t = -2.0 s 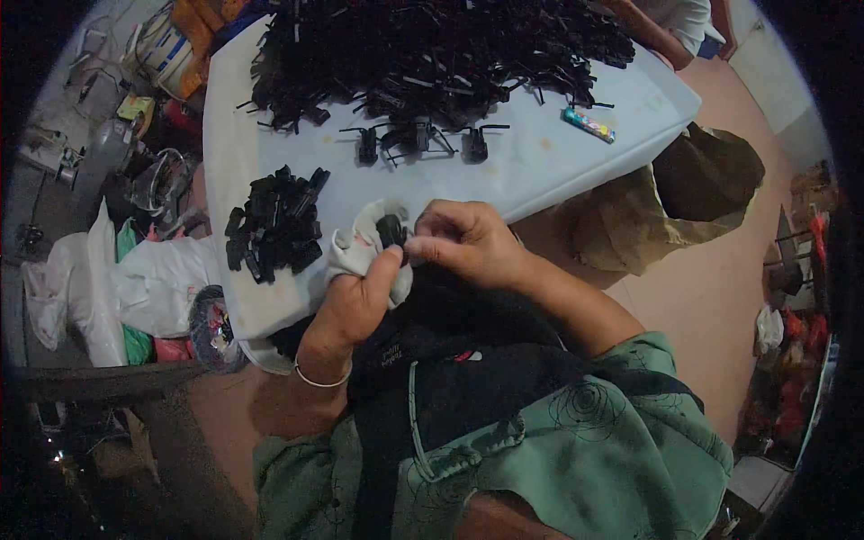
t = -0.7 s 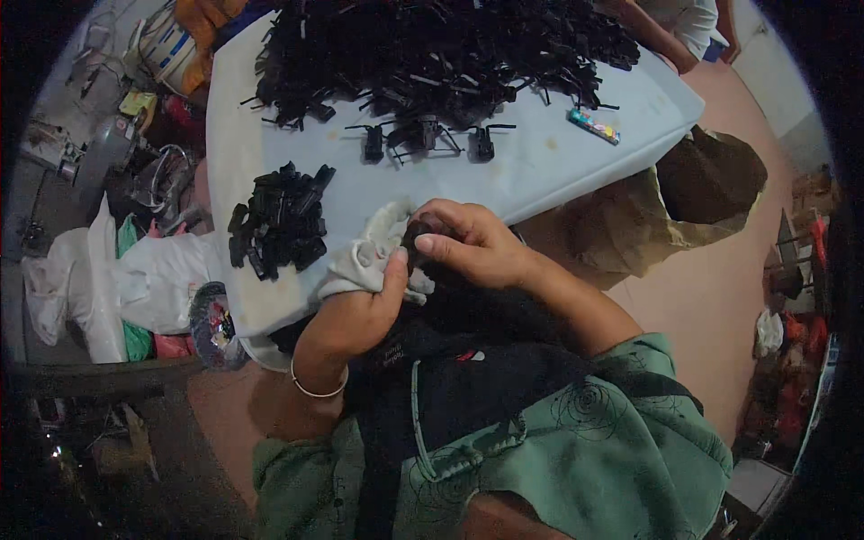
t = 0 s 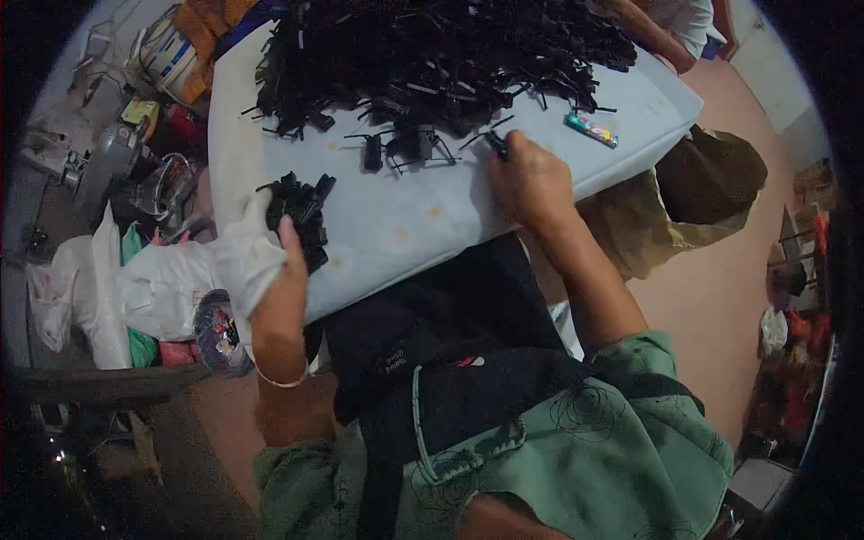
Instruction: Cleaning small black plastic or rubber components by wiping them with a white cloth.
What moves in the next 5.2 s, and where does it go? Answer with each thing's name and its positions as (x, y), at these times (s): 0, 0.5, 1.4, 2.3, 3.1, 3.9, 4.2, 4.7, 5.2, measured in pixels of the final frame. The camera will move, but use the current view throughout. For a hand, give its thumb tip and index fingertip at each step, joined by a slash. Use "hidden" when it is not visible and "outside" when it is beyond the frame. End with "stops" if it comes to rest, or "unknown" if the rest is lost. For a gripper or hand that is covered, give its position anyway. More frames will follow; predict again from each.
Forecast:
small black plastic part: (495, 143) (438, 244) (408, 246) (401, 246) hidden hidden hidden hidden hidden
small black plastic part: (424, 143) (424, 143) (424, 143) (424, 143) (424, 143) (395, 223) (399, 232) (408, 231) (408, 234)
left hand: (282, 221)/(269, 194) (434, 280)/(438, 243) (413, 259)/(406, 233) (404, 258)/(406, 232) (348, 231)/(343, 193) (390, 227)/(393, 216) (392, 237)/(398, 226) (412, 250)/(405, 225) (411, 252)/(401, 225)
right hand: (490, 159)/(510, 150) (440, 273)/(440, 251) (417, 253)/(429, 265) (422, 255)/(427, 255) (426, 203)/(438, 206) (415, 255)/(434, 236) (411, 273)/(427, 254) (415, 245)/(430, 252) (409, 233)/(418, 256)

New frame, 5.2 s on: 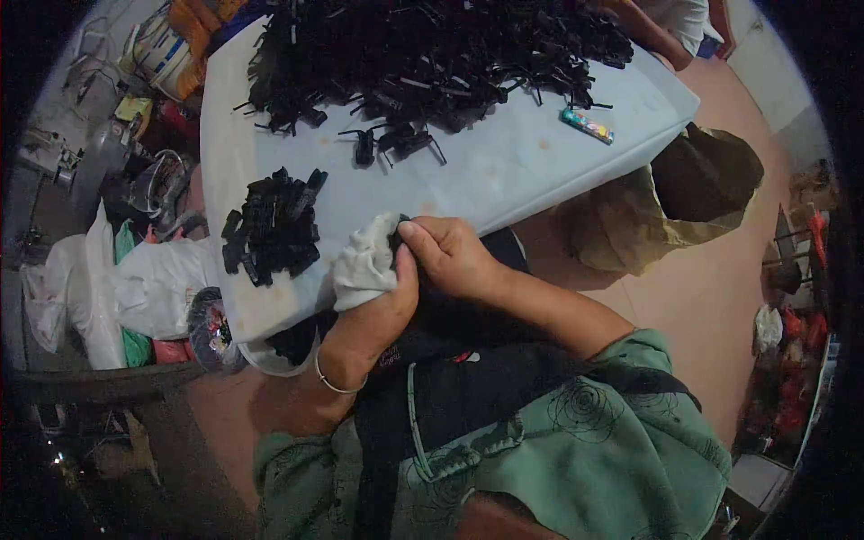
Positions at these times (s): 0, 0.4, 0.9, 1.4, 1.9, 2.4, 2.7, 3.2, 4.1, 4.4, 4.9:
small black plastic part: (401, 231) (398, 233) (399, 233) (302, 210) hidden hidden hidden hidden hidden hidden hidden
small black plastic part: (363, 148) (363, 148) (363, 148) (363, 148) (363, 148) (363, 148) (363, 148) (363, 148) (364, 149) (371, 144) (380, 217)
small metal tool: hidden hidden hidden (505, 138) (506, 141) (506, 156) (506, 156) (506, 156) (488, 148) (477, 167) (414, 212)
left hand: (404, 249)/(394, 222) (398, 248)/(390, 225) (396, 249)/(391, 226) (315, 222)/(309, 212) (300, 237)/(292, 209) (242, 375)/(271, 344) (292, 371)/(319, 325) (317, 285)/(410, 243) (348, 164)/(347, 150) (372, 152)/(357, 142) (362, 212)/(367, 208)
right hand: (402, 230)/(411, 253) (396, 232)/(402, 258) (402, 236)/(406, 263) (504, 149)/(490, 173) (521, 131)/(513, 111) (440, 301)/(429, 221) (363, 449)/(310, 414) (521, 193)/(439, 166) (499, 150)/(510, 144) (491, 167)/(492, 158) (446, 227)/(432, 206)

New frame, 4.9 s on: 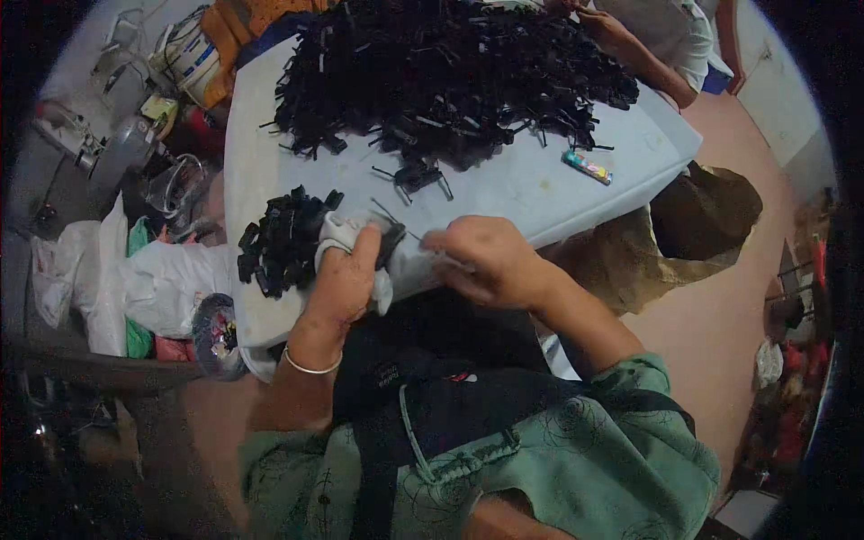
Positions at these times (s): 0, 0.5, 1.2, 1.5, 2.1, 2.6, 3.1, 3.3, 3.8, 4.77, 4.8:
small black plastic part: (389, 243) (408, 243) (413, 257) (415, 263) (387, 245) (404, 262) hidden hidden hidden hidden hidden
small black plastic part: (423, 178) (423, 178) (423, 178) (423, 178) (423, 178) (423, 178) (423, 178) (429, 177) (470, 258) (418, 246) (418, 245)
small metal tool: (420, 240) hidden hidden hidden (420, 268) (422, 260) hidden hidden hidden hidden hidden
left hand: (373, 236)/(377, 234) (409, 255)/(402, 246) (415, 274)/(408, 251) (420, 279)/(413, 256) (397, 256)/(392, 234) (411, 275)/(414, 250) (350, 238)/(342, 201) (354, 240)/(345, 202) (443, 292)/(452, 261) (417, 265)/(419, 243) (418, 264)/(418, 240)
right hand: (449, 257)/(436, 236) (420, 277)/(425, 270) (425, 263)/(431, 277) (418, 263)/(423, 285) (441, 269)/(442, 265) (428, 269)/(435, 276) (440, 217)/(454, 218) (459, 193)/(471, 192) (470, 230)/(470, 241) (426, 253)/(440, 260) (425, 255)/(439, 263)

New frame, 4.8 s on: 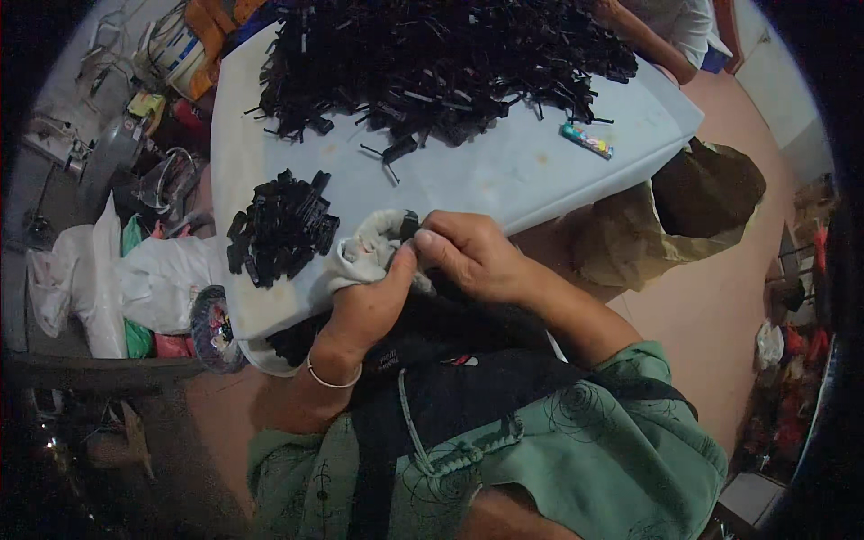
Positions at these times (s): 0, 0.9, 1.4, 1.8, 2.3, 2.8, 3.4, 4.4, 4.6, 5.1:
small black plastic part: (409, 227) (406, 232) (400, 231) (406, 237) (380, 230) (394, 241) (381, 246) hidden hidden hidden
small black plastic part: (398, 150) (398, 150) (398, 150) (398, 150) (398, 150) (398, 150) (398, 150) (407, 225) stops
left hand: (410, 247)/(409, 222) (408, 250)/(400, 222) (404, 248)/(399, 226) (408, 254)/(402, 229) (386, 242)/(385, 228) (400, 258)/(404, 230) (385, 257)/(382, 232) (406, 244)/(403, 218) (405, 243)/(400, 221) (412, 247)/(405, 221)
right hand: (418, 237)/(433, 245) (410, 240)/(417, 258) (423, 235)/(427, 258) (413, 242)/(417, 268) (422, 248)/(418, 249) (411, 247)/(421, 258) (388, 247)/(399, 263) (409, 218)/(424, 226) (408, 233)/(420, 244) (413, 229)/(420, 253)

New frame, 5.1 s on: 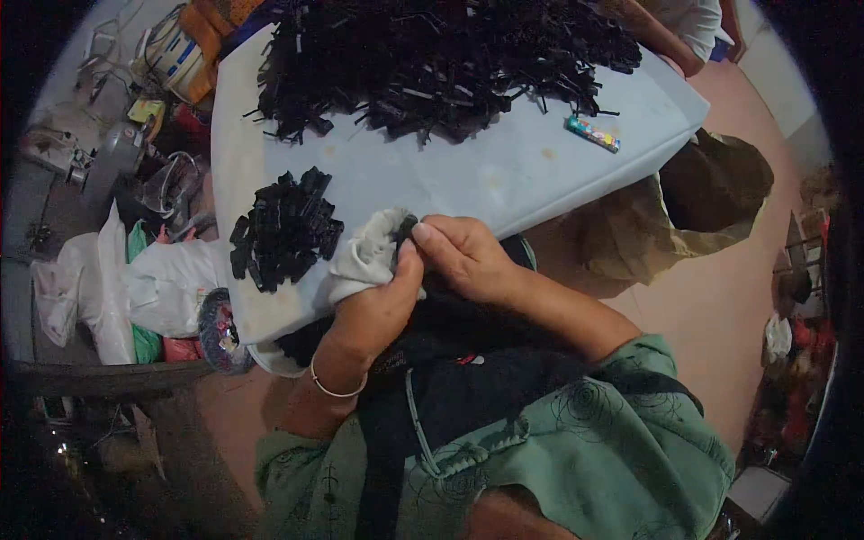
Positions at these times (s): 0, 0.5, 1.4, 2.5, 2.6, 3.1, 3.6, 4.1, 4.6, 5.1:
small black plastic part: (406, 229) (407, 228) (411, 225) (402, 237) (403, 237) (419, 253) (407, 243) hidden hidden hidden
bunch of black plastic parts: hidden hidden hidden hidden hidden hidden (411, 111) (411, 111) (410, 154) (416, 157)
left hand: (413, 247)/(405, 220) (412, 244)/(404, 217) (414, 242)/(405, 216) (388, 243)/(399, 216) (388, 243)/(399, 217) (429, 265)/(429, 232) (413, 257)/(413, 230) (362, 232)/(371, 201) (367, 213)/(363, 172) (399, 232)/(395, 210)
right hand: (414, 229)/(422, 252) (418, 230)/(418, 260) (423, 227)/(425, 246) (452, 282)/(452, 270) (448, 283)/(450, 269) (425, 260)/(440, 259) (427, 252)/(434, 262) (438, 203)/(444, 209) (450, 175)/(454, 153) (471, 186)/(467, 156)

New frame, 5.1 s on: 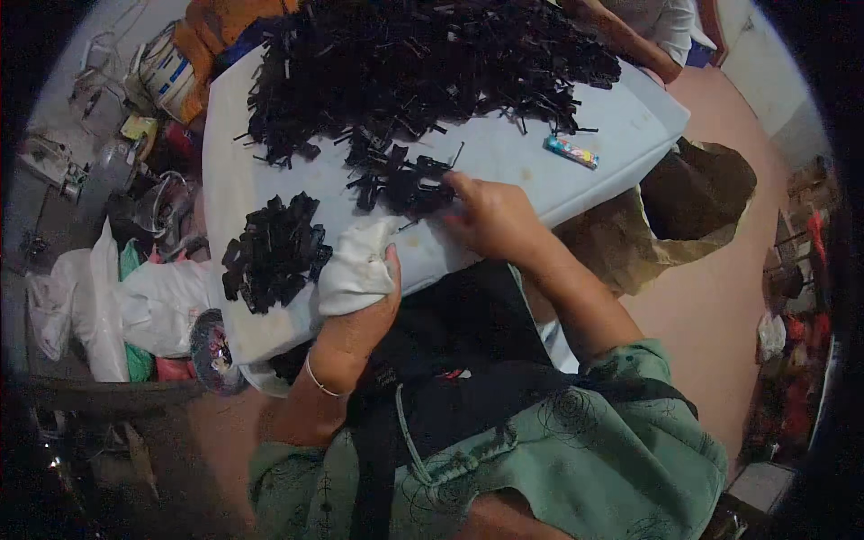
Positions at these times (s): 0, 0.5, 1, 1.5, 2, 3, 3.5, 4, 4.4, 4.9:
small black plastic part: hidden (496, 124) (429, 263) (419, 265) (409, 270) (399, 273) hidden hidden hidden hidden
small black plastic part: hidden (438, 189) (438, 189) (438, 189) (438, 189) (438, 189) (445, 182) (407, 240) (408, 253) (429, 255)
left hand: (386, 255)/(381, 235) (392, 241)/(392, 217) (426, 290)/(429, 263) (425, 287)/(422, 257) (407, 285)/(404, 257) (400, 288)/(402, 262) (309, 244)/(289, 210) (415, 245)/(405, 223) (406, 268)/(403, 247) (423, 275)/(421, 249)
right hand: (455, 209)/(450, 180) (498, 139)/(504, 118) (435, 279)/(428, 243) (425, 267)/(443, 255) (411, 269)/(422, 286) (408, 278)/(424, 291) (488, 199)/(491, 190) (442, 271)/(442, 256) (423, 250)/(439, 258) (425, 256)/(443, 257)

